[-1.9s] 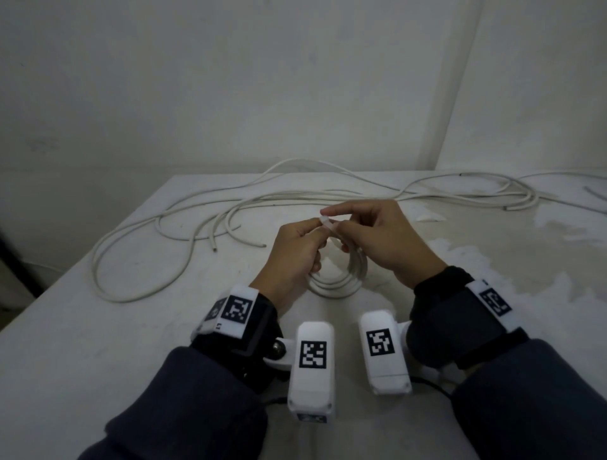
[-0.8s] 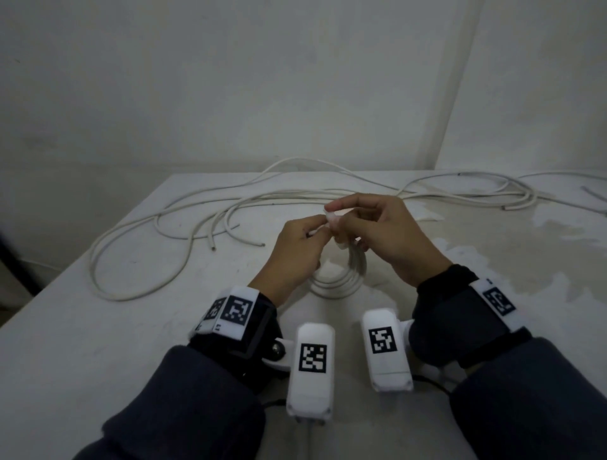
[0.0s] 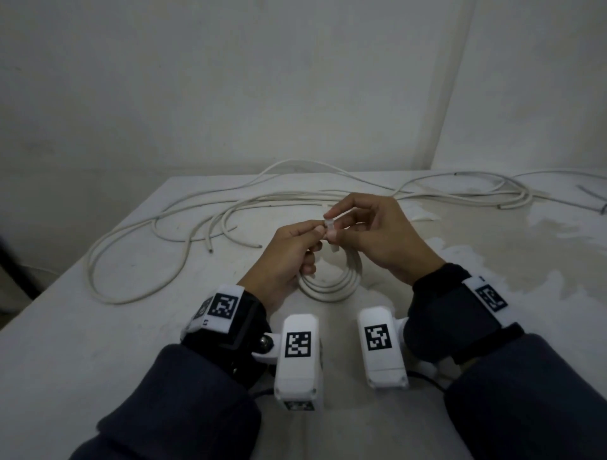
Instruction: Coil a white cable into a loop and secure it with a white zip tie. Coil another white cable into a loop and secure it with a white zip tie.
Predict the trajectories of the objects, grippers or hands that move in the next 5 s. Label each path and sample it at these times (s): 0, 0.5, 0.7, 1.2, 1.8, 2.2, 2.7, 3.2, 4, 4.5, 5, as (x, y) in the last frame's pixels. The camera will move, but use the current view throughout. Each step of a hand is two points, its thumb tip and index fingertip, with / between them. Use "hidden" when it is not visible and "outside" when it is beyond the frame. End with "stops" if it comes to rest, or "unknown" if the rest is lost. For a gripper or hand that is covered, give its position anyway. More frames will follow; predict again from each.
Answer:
coiled white cable: (331, 272) (333, 269) (333, 270) (338, 279) (350, 274) (343, 277) (335, 281) (377, 275) (581, 242) outside outside
white zip tie: (330, 228) (325, 221) (326, 226) (336, 225) (349, 228) (347, 229) (350, 226) (406, 217) (605, 187) hidden hidden
long white cable: (451, 196) (451, 196) (451, 196) (451, 196) (451, 196) (451, 196) (451, 196) (451, 196) (451, 196) (438, 198) (438, 194)
left hand: (321, 229)/(336, 232) (324, 226)/(336, 232) (322, 229)/(337, 234) (331, 242)/(339, 244) (339, 232)/(340, 252) (334, 230)/(347, 251) (347, 236)/(354, 238) (403, 227)/(403, 237) outside/(601, 208) (563, 203)/(547, 191) (557, 170)/(543, 174)
right hand: (325, 236)/(326, 222) (320, 223)/(324, 218) (318, 235)/(319, 221) (327, 242)/(332, 232) (347, 217)/(350, 211) (340, 224)/(352, 217) (350, 213)/(362, 210) (407, 212)/(418, 211) outside outside outside

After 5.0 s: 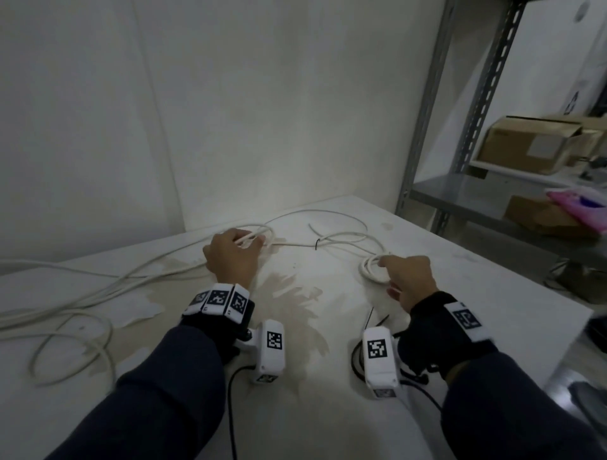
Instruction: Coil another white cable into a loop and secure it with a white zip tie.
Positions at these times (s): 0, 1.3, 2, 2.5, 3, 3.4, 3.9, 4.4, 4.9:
long white cable: (171, 273) (104, 446) outside outside outside outside outside outside outside
left hand: (261, 234)/(254, 238) outside outside outside outside outside outside outside outside
right hand: (375, 258)/(394, 260) (171, 391)/(141, 415) (138, 357)/(114, 379) (129, 315)/(119, 320) (78, 342)/(72, 336) outside outside outside outside

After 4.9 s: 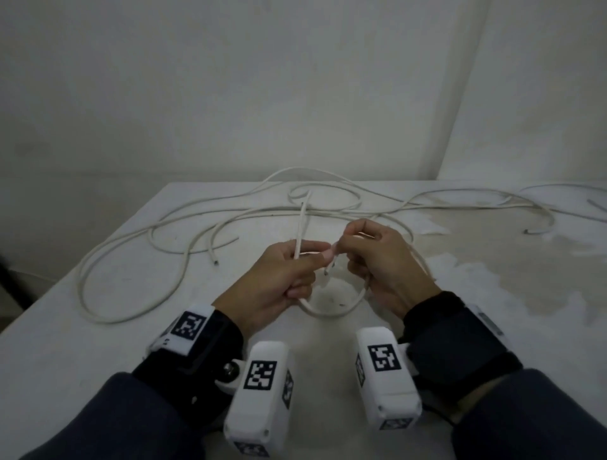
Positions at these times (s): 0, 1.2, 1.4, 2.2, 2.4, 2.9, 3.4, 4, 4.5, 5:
long white cable: (318, 261) (308, 256) (308, 245) (330, 238) (333, 239) (328, 252) (326, 251) (323, 245) (323, 247) (340, 223)
left hand: (329, 256)/(330, 250) (301, 230)/(312, 241) (300, 231)/(306, 238) (290, 236)/(298, 233) (295, 236)/(300, 224) (315, 230)/(334, 222) (322, 224)/(331, 233) (320, 214)/(326, 219) (307, 214)/(319, 221) (311, 224)/(322, 253)
right hand: (333, 252)/(346, 238) (312, 279)/(296, 241) (326, 263)/(309, 224) (357, 205)/(349, 223) (362, 203)/(354, 224) (333, 221)/(325, 238) (330, 222)/(322, 216) (325, 243)/(326, 235) (324, 224)/(312, 243) (365, 192)/(352, 206)

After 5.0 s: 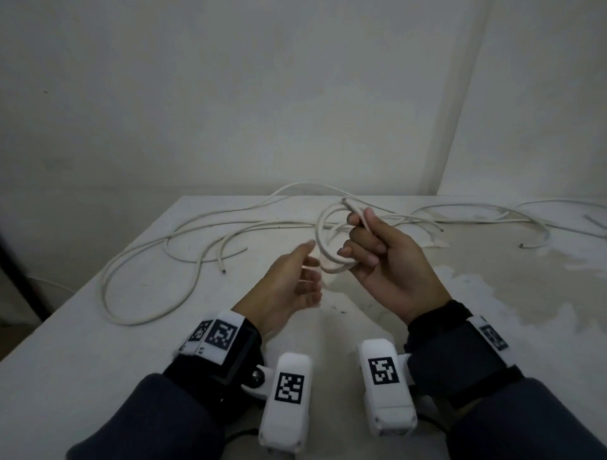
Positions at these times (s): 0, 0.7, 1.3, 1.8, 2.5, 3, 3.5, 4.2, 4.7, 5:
long white cable: (340, 236) (338, 249) (334, 252) (325, 253) (313, 249) (298, 205) (328, 135) (400, 173) (441, 203) (434, 206)
left hand: (314, 236)/(324, 263) (314, 229)/(334, 221) (314, 232)/(338, 233) (306, 235)/(321, 216) (323, 218)/(325, 218) (303, 168)/(309, 169) (314, 76)/(318, 89) (355, 201)/(351, 229) (348, 255)/(343, 246) (394, 257)/(382, 286)
right hand: (363, 208)/(351, 220) (355, 221)/(345, 239) (341, 227)/(344, 231) (336, 231)/(328, 210) (331, 218)/(332, 216) (325, 179)/(328, 185) (341, 90)/(306, 124) (432, 141)/(421, 157) (473, 184)/(462, 193) (467, 189)/(459, 196)

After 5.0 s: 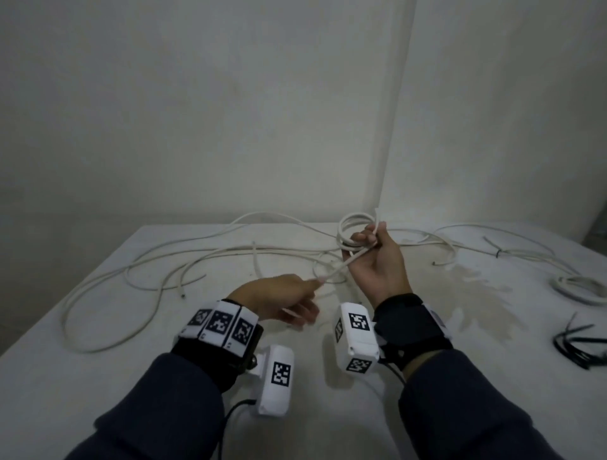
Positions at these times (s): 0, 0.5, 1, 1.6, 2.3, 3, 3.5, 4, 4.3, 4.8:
long white cable: (357, 236) (318, 259) (305, 276) (299, 282) (287, 279) (268, 281) (282, 283) (292, 282) (302, 282) (294, 298)
left hand: (326, 279)/(319, 302) (270, 255)/(281, 252) (279, 255)/(291, 261) (294, 259)/(303, 257) (278, 252)/(277, 263) (256, 251)/(251, 264) (275, 249)/(272, 263) (278, 248)/(283, 260) (283, 256)/(291, 259) (281, 282)/(295, 279)
right hand: (380, 223)/(372, 230) (346, 242)/(335, 249) (319, 253)/(314, 266) (306, 259)/(304, 266) (307, 251)/(295, 247) (302, 279)/(299, 266) (285, 312)/(285, 286) (284, 305)/(284, 281) (305, 265)/(299, 278) (293, 275)/(297, 290)

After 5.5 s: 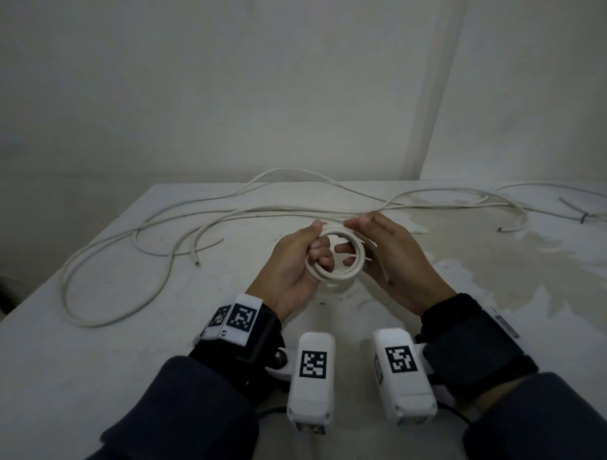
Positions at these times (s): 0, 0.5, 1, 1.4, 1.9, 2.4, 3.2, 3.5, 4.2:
long white cable: (336, 255) (348, 257) (347, 270) (339, 270) (350, 268) (327, 259) (343, 273) (349, 279) (511, 303)
left hand: (319, 221)/(321, 231) (332, 237)/(346, 227) (334, 229)/(341, 241) (329, 227)/(326, 241) (340, 222)/(326, 239) (309, 219)/(300, 237) (327, 241)/(324, 242) (346, 234)/(332, 247) (508, 259)/(494, 272)
right hand: (354, 222)/(347, 231) (351, 235)/(349, 226) (343, 242)/(347, 233) (349, 229)/(337, 232) (369, 212)/(362, 213) (347, 247)/(341, 235) (351, 256)/(355, 244) (359, 264)/(364, 251) outside

